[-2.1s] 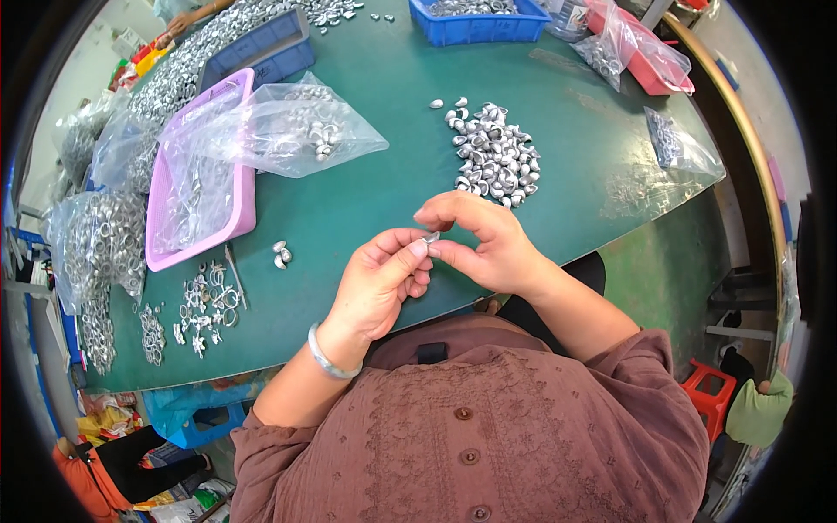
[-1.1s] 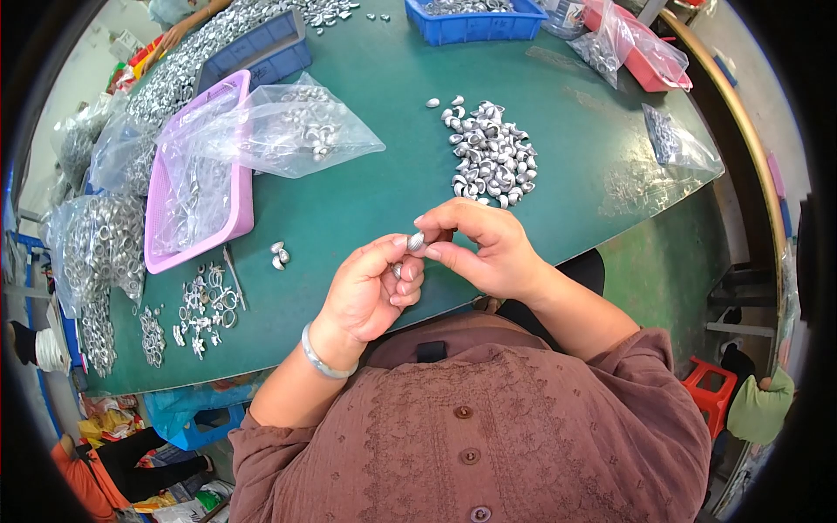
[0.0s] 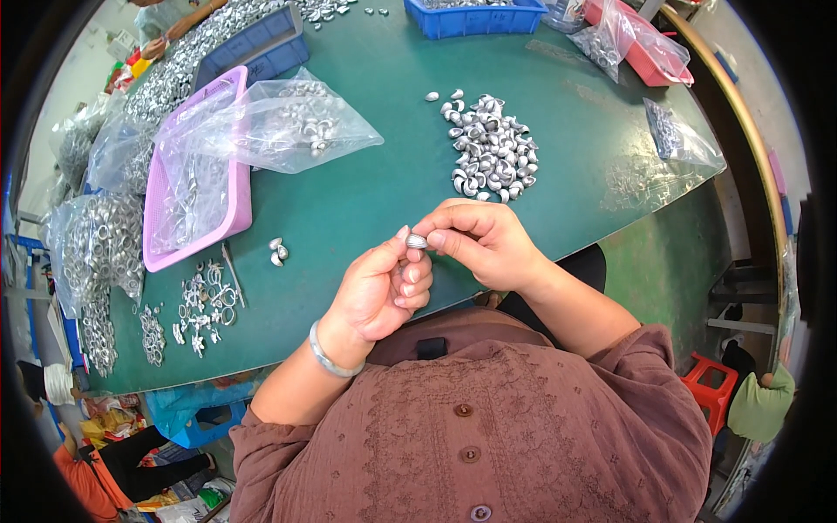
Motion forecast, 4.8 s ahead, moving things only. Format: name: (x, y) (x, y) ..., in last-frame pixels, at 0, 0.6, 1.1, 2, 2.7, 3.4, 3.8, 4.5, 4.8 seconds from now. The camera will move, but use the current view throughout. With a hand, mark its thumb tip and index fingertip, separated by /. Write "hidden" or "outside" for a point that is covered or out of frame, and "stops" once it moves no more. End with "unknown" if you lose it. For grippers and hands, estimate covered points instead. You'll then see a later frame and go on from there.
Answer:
silver teardrop metal piece: hidden hidden (481, 197) (459, 235) (450, 226) (447, 213) (458, 167) (437, 178) (435, 178)
left hand: (399, 228)/(411, 253) (281, 152)/(302, 148) (271, 123)/(285, 104) (448, 258)/(448, 244) (446, 243)/(452, 230) (444, 228)/(448, 213) (442, 212)/(442, 192) (429, 190)/(428, 175) (426, 190)/(425, 172)
right hand: (432, 237)/(420, 236) (465, 217)/(462, 207) (501, 202)/(494, 194) (468, 233)/(466, 227) (464, 223)/(467, 218) (462, 211)/(461, 203) (465, 176)/(465, 165) (443, 179)/(439, 166) (440, 175)/(437, 165)

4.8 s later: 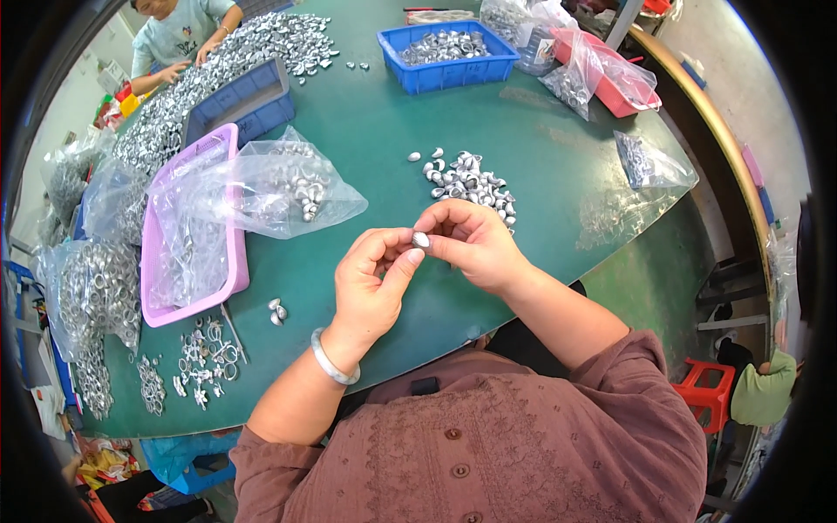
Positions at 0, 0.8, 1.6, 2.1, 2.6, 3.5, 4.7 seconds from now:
silver teardrop metal piece: hidden hidden (440, 260) (436, 265) (422, 260) (426, 266) (396, 272)
left hand: (413, 252)/(412, 235) (404, 256)/(405, 247) (422, 273)/(427, 261) (433, 285)/(431, 264) (414, 257)/(422, 258) (415, 264)/(427, 252) (388, 244)/(412, 245)
right hand: (425, 238)/(422, 229) (456, 201)/(450, 194) (448, 267)/(448, 261) (445, 268)/(440, 260) (440, 271)/(433, 254) (439, 272)/(439, 255) (447, 248)/(450, 237)

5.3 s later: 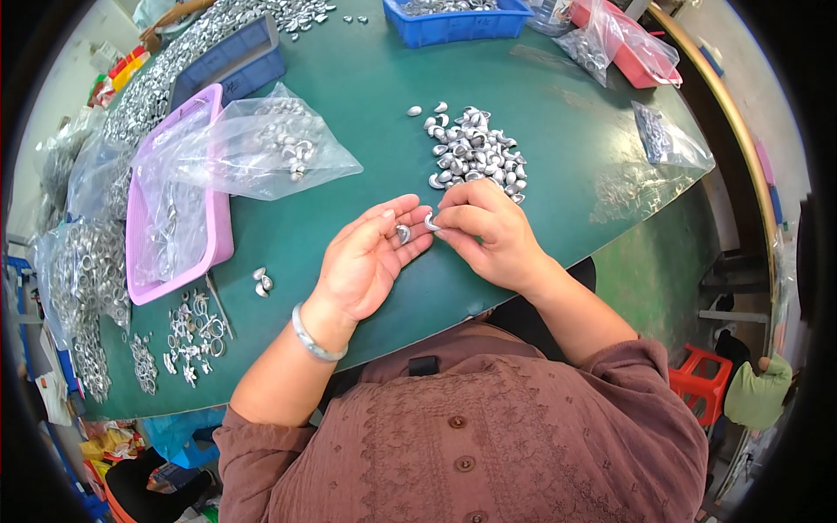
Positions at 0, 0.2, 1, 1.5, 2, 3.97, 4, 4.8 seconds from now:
silver teardrop metal piece: (403, 233) (399, 236) (385, 252) (392, 258) (389, 258) hidden hidden hidden
silver teardrop metal piece: (430, 222) (426, 229) (427, 233) (433, 233) (428, 235) (398, 243) (397, 243) (377, 234)
silver teardrop metal piece: hidden hidden hidden hidden hidden (429, 182) (427, 181) (426, 215)
left hand: (386, 207)/(416, 201) (403, 217)/(421, 212) (430, 243)/(428, 227) (439, 252)/(434, 217) (434, 250)/(429, 232) (399, 219)/(418, 208) (397, 218)/(416, 207) (410, 230)/(417, 202)
right hand: (445, 231)/(444, 220) (446, 237)/(442, 227) (442, 239)/(441, 227) (447, 234)/(442, 227) (444, 237)/(445, 230) (440, 185)/(444, 179) (439, 185)/(442, 179) (441, 218)/(434, 216)

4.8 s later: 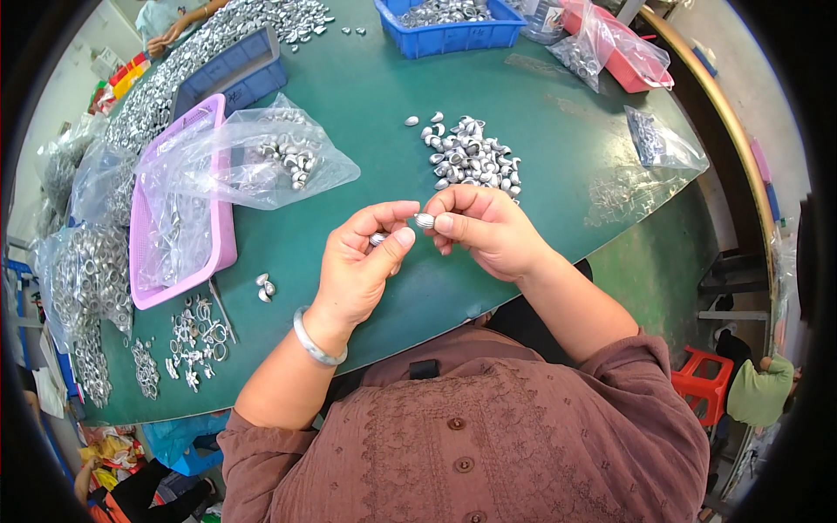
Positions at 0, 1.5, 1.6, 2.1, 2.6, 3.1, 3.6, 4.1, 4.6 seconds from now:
silver teardrop metal piece: (425, 221) (399, 237) (396, 240) hidden hidden hidden hidden hidden hidden
silver teardrop metal piece: hidden hidden hidden (416, 199) (418, 223) (416, 225) (419, 228) (421, 231) (428, 180)
left hand: (409, 235)/(416, 209) (380, 214)/(406, 211) (378, 215)/(402, 212) (400, 221)/(410, 218) (404, 220)/(409, 231) (400, 218)/(409, 232) (404, 219)/(410, 232) (406, 219)/(413, 234) (389, 214)/(403, 224)
right hand: (439, 224)/(433, 222) (448, 191)/(451, 185) (449, 191)/(449, 187) (429, 202)/(430, 196) (426, 229)/(417, 215) (423, 234)/(417, 219) (425, 236)/(419, 223) (423, 241)/(419, 225) (425, 182)/(425, 174)

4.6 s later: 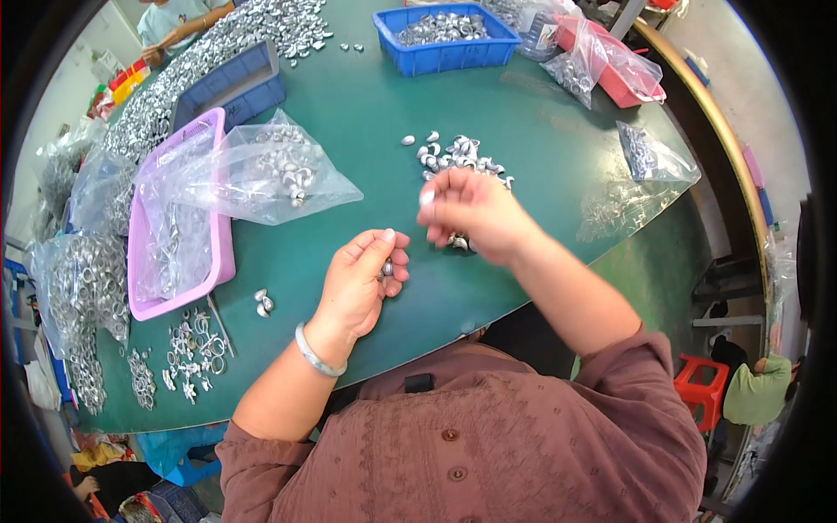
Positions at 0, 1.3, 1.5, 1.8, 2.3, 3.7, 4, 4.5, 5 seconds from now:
silver teardrop metal piece: hidden (409, 218) (407, 231) (420, 243) hidden (421, 249) (419, 248) (416, 246) (413, 252)
left hand: (388, 231)/(401, 241) (394, 235)/(406, 233) (403, 240)/(410, 238) (418, 254)/(418, 245) (428, 261)/(422, 252) (421, 262)/(423, 241) (416, 253)/(426, 241) (405, 244)/(421, 243) (399, 243)/(419, 232)
right hand: (424, 201)/(423, 193) (421, 212)/(417, 206) (422, 235)/(419, 226) (433, 245)/(428, 229) (439, 250)/(431, 216) (437, 257)/(429, 233) (436, 258)/(428, 226) (436, 254)/(430, 229) (433, 260)/(433, 252)

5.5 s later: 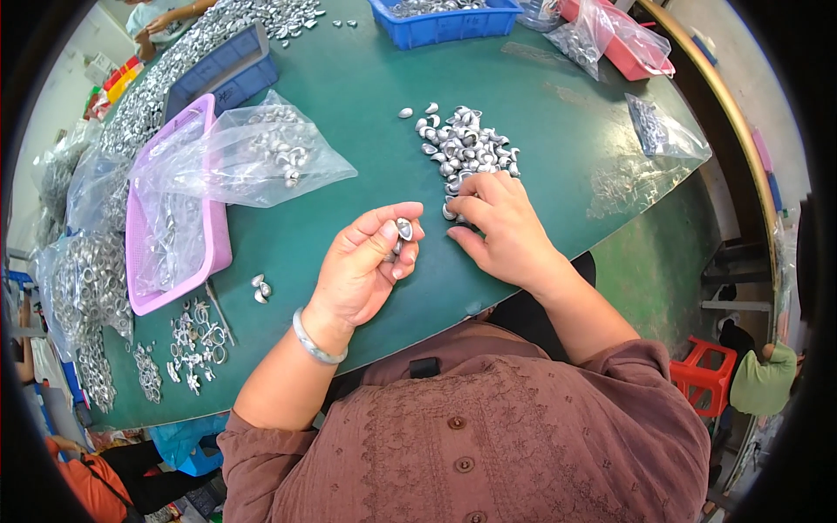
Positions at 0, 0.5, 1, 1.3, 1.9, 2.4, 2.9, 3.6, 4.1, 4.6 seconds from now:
silver teardrop metal piece: (447, 212) (435, 220) (419, 232) (422, 240) (423, 235) (424, 239) (427, 241) (410, 229) hidden hidden
silver teardrop metal piece: hidden hidden hidden hidden hidden hidden hidden hidden (442, 215) (430, 236)
left hand: (391, 224)/(415, 208) (389, 216)/(406, 217) (404, 228)/(419, 235) (409, 233)/(425, 243) (409, 229)/(419, 240) (411, 233)/(418, 228) (419, 243)/(418, 215) (396, 226)/(416, 209) (402, 225)/(413, 231) (418, 236)/(427, 244)
right hand: (461, 229)/(460, 212) (448, 227)/(448, 221) (439, 243)/(431, 229) (446, 232)/(428, 215) (435, 236)/(429, 230) (440, 240)/(431, 220) (444, 243)/(435, 210) (467, 219)/(466, 203) (446, 224)/(450, 210) (431, 246)/(435, 221)

